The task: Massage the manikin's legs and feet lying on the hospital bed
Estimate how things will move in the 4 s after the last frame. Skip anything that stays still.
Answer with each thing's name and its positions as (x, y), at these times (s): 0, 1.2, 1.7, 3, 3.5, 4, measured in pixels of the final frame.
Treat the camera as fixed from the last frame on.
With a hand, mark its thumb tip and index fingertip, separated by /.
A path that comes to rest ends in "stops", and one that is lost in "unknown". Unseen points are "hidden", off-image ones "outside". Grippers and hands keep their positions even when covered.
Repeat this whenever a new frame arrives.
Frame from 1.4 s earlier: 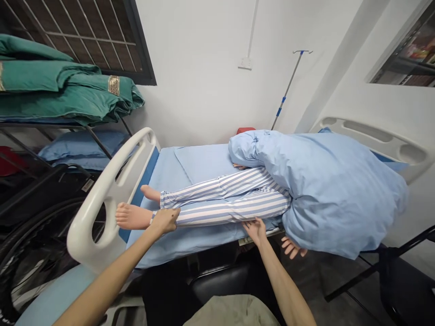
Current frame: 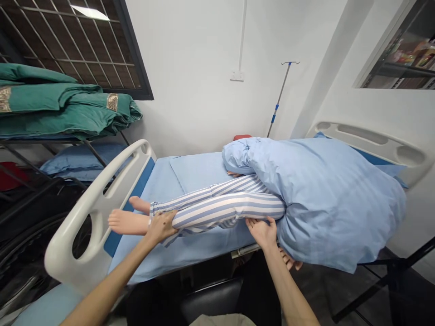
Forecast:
manikin in striped pajamas: (217, 206) (227, 205) (225, 207) (223, 208) (223, 209) (211, 212)
right hand: (265, 216)/(259, 213) (274, 214)/(264, 208) (271, 216)/(262, 211) (273, 212)/(262, 208) (271, 212)/(263, 207) (254, 224)/(252, 218)

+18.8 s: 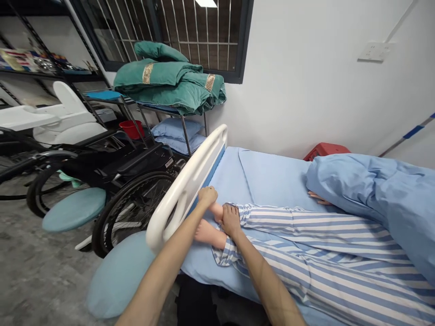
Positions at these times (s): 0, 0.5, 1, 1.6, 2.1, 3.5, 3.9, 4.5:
manikin in striped pajamas: (309, 252) (313, 259) (313, 259) (310, 255) (314, 264) (308, 260) (303, 254) (305, 257)
right hand: (220, 220)/(221, 206) (218, 225)/(220, 213) (209, 248)/(215, 228) (211, 241)/(216, 222) (211, 245)/(215, 228) (212, 245)/(214, 228) (212, 243)/(214, 229) (213, 241)/(217, 227)

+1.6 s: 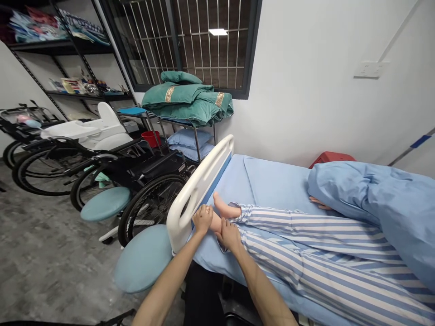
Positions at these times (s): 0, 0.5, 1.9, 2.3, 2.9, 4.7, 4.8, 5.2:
manikin in striped pajamas: (302, 246) (305, 254) (299, 250) (297, 246) (298, 248) (317, 263) (313, 261) (307, 256)
right hand: (217, 233)/(222, 218) (217, 236)/(220, 223) (217, 236)/(219, 223) (218, 235)/(220, 223) (218, 233)/(222, 222) (283, 248)/(280, 248) (283, 248)/(280, 248) (269, 238)/(265, 234)

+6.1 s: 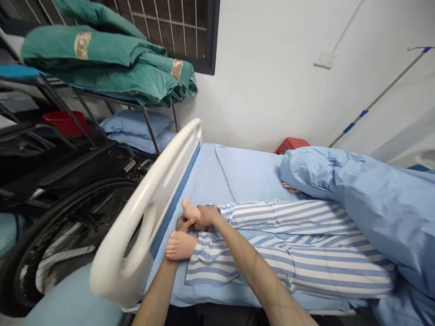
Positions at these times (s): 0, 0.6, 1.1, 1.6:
left hand: (184, 230)/(185, 235) (175, 234)/(181, 234) (169, 238)/(175, 241) (171, 238)/(176, 239)

